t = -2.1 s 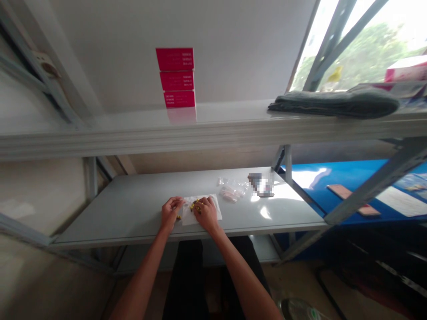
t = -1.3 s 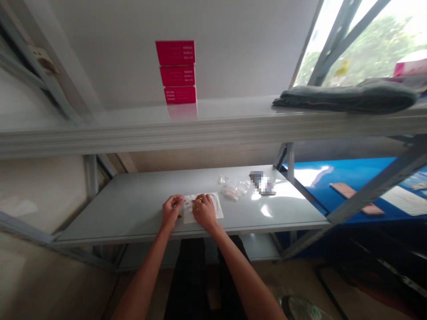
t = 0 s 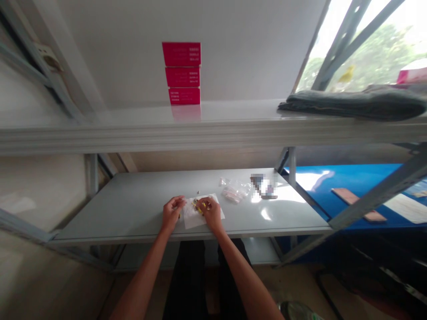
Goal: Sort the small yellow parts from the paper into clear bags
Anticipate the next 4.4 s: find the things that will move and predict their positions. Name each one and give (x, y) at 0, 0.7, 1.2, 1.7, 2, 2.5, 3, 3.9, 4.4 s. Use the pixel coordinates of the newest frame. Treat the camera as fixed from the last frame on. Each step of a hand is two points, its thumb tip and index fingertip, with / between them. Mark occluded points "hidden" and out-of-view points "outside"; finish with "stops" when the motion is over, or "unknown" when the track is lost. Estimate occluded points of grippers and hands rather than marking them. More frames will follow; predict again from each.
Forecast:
small clear plastic bag: (183, 211) (184, 210) (180, 210) (184, 210) (190, 222) (195, 227) (198, 225) (197, 222) (196, 222)
left hand: (185, 201)/(184, 197) (186, 201)/(184, 199) (182, 200)/(180, 197) (183, 203)/(178, 201) (185, 209)/(185, 209) (193, 211)/(192, 213) stops
right hand: (199, 203)/(197, 204) (195, 205)/(190, 203) (202, 190)/(198, 191) (198, 202)/(197, 199) (197, 213)/(195, 218) (196, 214)/(195, 213) (202, 213)/(201, 215) (197, 209)/(196, 211) (197, 209)/(197, 211)

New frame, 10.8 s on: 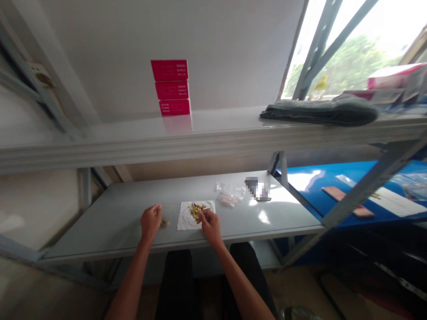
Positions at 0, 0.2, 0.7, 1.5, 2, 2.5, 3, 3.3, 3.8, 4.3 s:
small clear plastic bag: (165, 219) (166, 214) (154, 219) (149, 214) (151, 215) stops
small clear plastic bag: hidden hidden hidden (230, 198) (214, 209) (190, 217) (196, 224) (190, 226) (187, 225) (183, 224)
left hand: (162, 206)/(163, 207) (168, 213)/(171, 208) (167, 214)/(166, 209) (168, 213)/(165, 208) (169, 213)/(165, 207) (182, 215)/(182, 218) (187, 218)/(189, 216) (188, 218)/(190, 216) (185, 215)/(188, 215) (181, 212)/(184, 213)
right hand: (199, 211)/(198, 220) (200, 211)/(199, 219) (220, 199)/(218, 203) (230, 196)/(226, 196) (215, 204)/(212, 206) (198, 211)/(197, 214) (203, 216)/(200, 218) (193, 219)/(190, 222) (191, 220)/(185, 220) (207, 214)/(204, 215)

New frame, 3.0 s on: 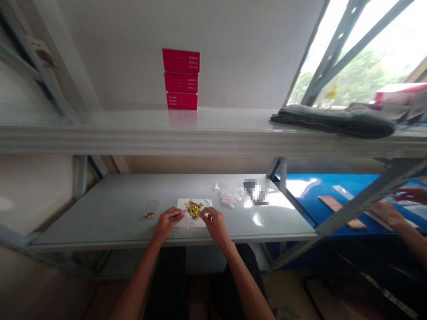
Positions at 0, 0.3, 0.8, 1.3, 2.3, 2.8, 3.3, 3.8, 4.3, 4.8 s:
small clear plastic bag: (192, 221) (186, 222) (183, 221) (179, 219) (182, 221) (180, 218) (177, 221) (178, 221) (178, 219) (172, 220)
left hand: (184, 214)/(186, 212) (185, 214)/(187, 212) (182, 211)/(185, 211) (178, 208)/(181, 209) (183, 211)/(185, 211) (181, 209)/(181, 208) (181, 211)/(181, 213) (182, 211)/(181, 211) (181, 210)/(180, 211) (173, 206)/(172, 207)
right hand: (200, 214)/(197, 215) (189, 216)/(186, 219) (188, 216)/(182, 216) (204, 212)/(200, 213) (189, 215)/(185, 216) (189, 213)/(183, 208) (197, 217)/(194, 217) (186, 214)/(184, 215) (186, 213)/(183, 216) (192, 205)/(187, 204)

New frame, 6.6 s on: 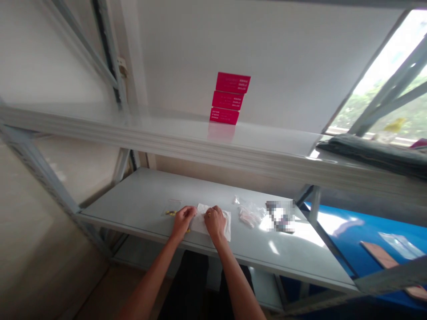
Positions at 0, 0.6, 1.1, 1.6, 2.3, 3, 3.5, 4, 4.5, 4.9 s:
small clear plastic bag: (191, 222) (194, 224) (197, 228) (197, 225) (198, 227) (200, 226) (204, 233) (207, 231) (209, 235) (209, 234)
left hand: (196, 209)/(196, 210) (197, 210)/(197, 210) (202, 217)/(199, 218) (200, 213)/(200, 217) (203, 217)/(201, 219) (203, 216)/(204, 219) (204, 219)/(203, 222) (209, 217)/(209, 220) stops
right hand: (210, 213)/(207, 214) (201, 217)/(198, 217) (207, 219)/(202, 221) (222, 222)/(219, 222) (206, 219)/(202, 220) (217, 229)/(217, 233) (209, 220)/(208, 218) (212, 219)/(210, 221) stops

